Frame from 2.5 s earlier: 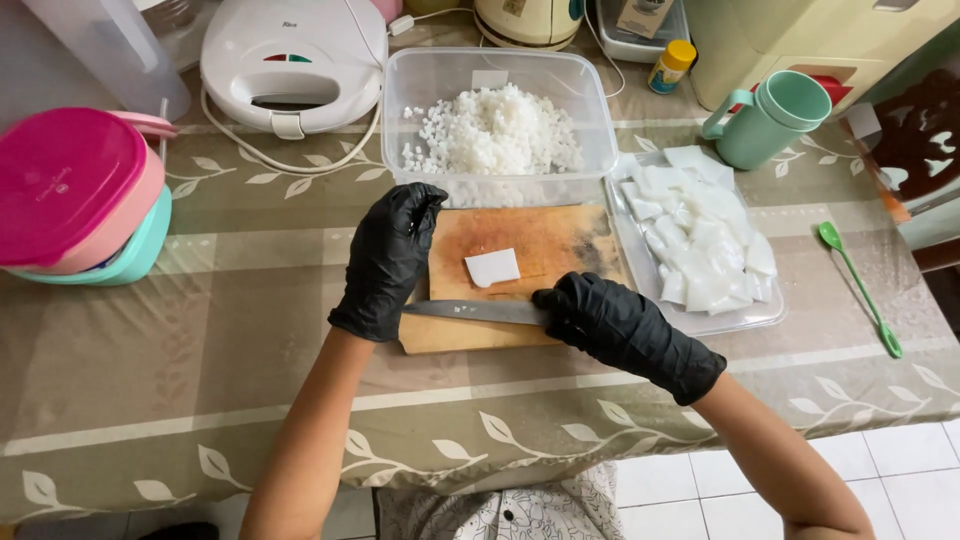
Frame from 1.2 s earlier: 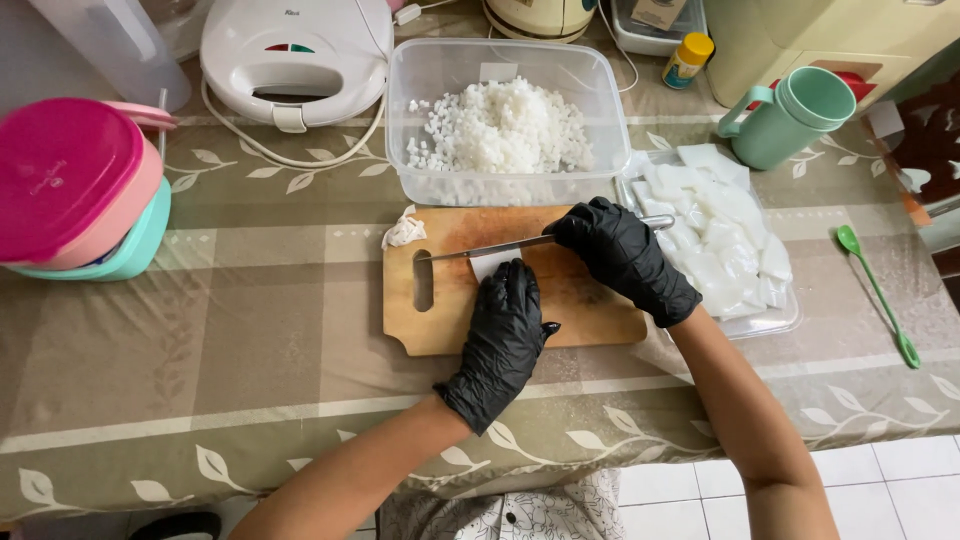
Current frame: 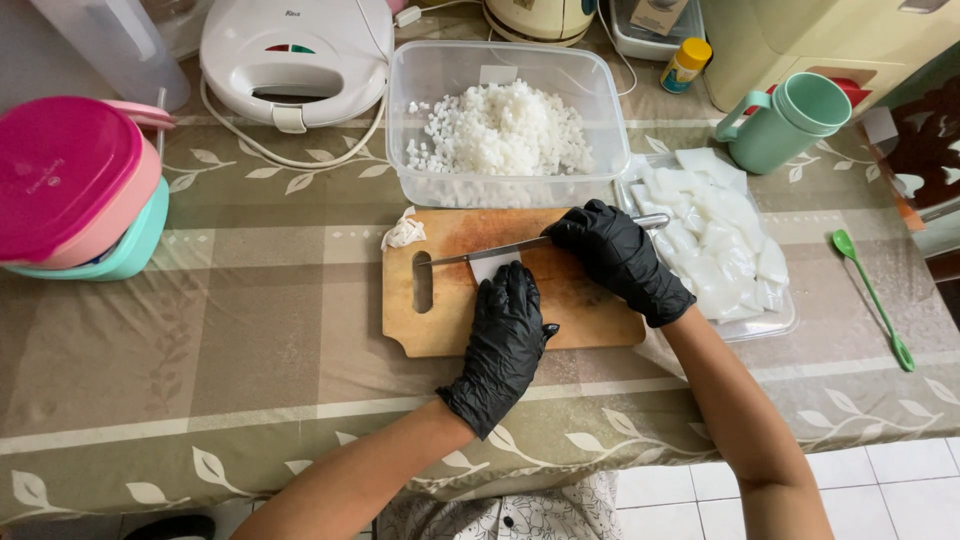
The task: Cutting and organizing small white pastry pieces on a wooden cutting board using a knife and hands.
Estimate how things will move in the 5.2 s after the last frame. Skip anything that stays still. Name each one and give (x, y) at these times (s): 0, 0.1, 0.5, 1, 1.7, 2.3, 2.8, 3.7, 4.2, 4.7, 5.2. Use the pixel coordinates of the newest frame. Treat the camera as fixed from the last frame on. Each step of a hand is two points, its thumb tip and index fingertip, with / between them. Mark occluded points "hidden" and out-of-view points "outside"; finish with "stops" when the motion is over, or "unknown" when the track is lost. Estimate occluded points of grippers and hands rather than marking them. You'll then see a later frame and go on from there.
steel kitchen knife: (542, 240) (542, 240) (540, 240) (542, 241) (541, 240) (540, 242) (542, 243) (586, 206) (609, 195) (601, 201) (592, 214)
left hand: (566, 325)/(532, 276) (566, 326)/(531, 278) (563, 327)/(531, 275) (559, 323)/(528, 271) (557, 321)/(527, 270) (556, 321)/(528, 271) (558, 321)/(529, 272) (495, 248)/(492, 234) (495, 232)/(481, 235) (395, 218)/(384, 224) (421, 205)/(410, 206)
right hand: (546, 237)/(539, 238) (548, 236)/(539, 237) (551, 241)/(537, 235) (557, 244)/(540, 235) (557, 241)/(540, 234) (553, 243)/(537, 236) (562, 243)/(552, 235) (612, 207)/(599, 198) (634, 201)/(627, 196) (632, 203)/(620, 201) (622, 217)/(607, 207)

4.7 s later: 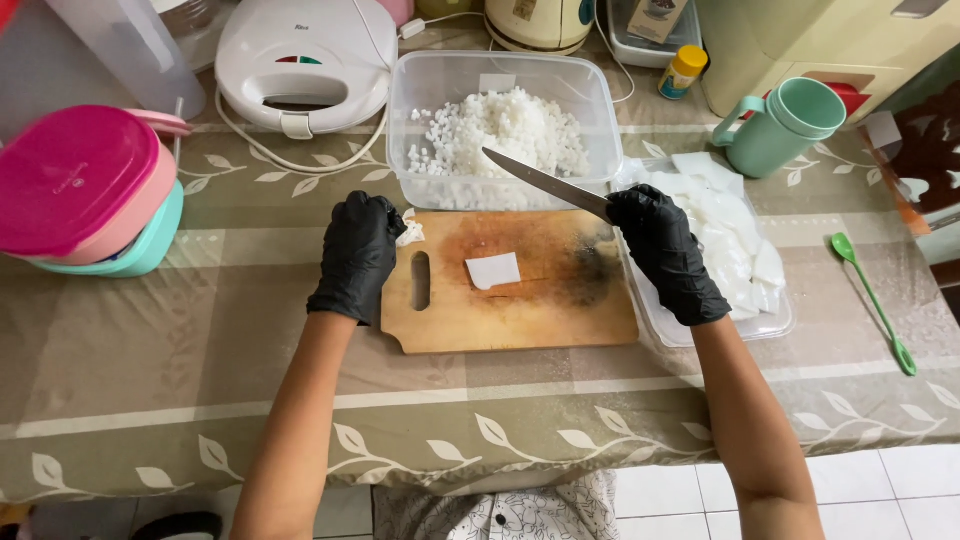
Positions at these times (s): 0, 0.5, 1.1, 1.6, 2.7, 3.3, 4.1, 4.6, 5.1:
steel kitchen knife: (591, 204) (583, 217) (556, 236) (554, 239) (551, 245) stops
left hand: (393, 221)/(382, 226) (415, 207)/(404, 208) (558, 319)/(522, 269) (556, 324)/(520, 271) (560, 323)/(522, 272) stops
right hand: (621, 205)/(609, 203) (612, 219)/(597, 210) (581, 240)/(562, 231) (578, 237)/(557, 231) (572, 247)/(560, 240) (560, 248)/(548, 242) (573, 248)/(561, 241) stops

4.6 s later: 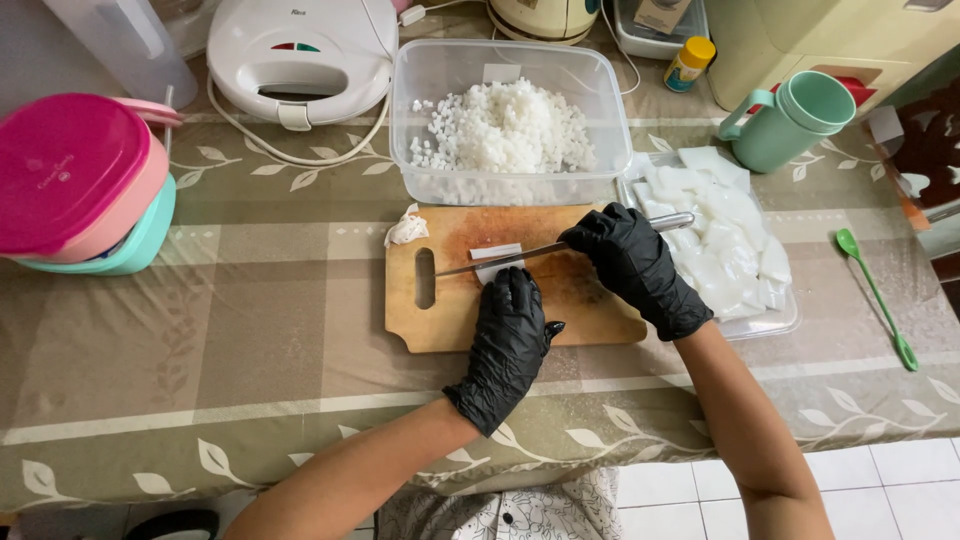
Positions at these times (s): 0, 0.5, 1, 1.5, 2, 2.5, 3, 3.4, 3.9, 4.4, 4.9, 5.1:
right hand: (575, 250)/(562, 239) (580, 250)/(563, 242) (584, 250)/(570, 240) (580, 254)/(570, 247) (588, 251)/(575, 247) (586, 253)/(572, 250) (594, 258)/(575, 254) (581, 258)/(564, 251) (586, 258)/(571, 247) (585, 265)/(567, 253) (572, 267)/(562, 258) (583, 268)/(573, 254)

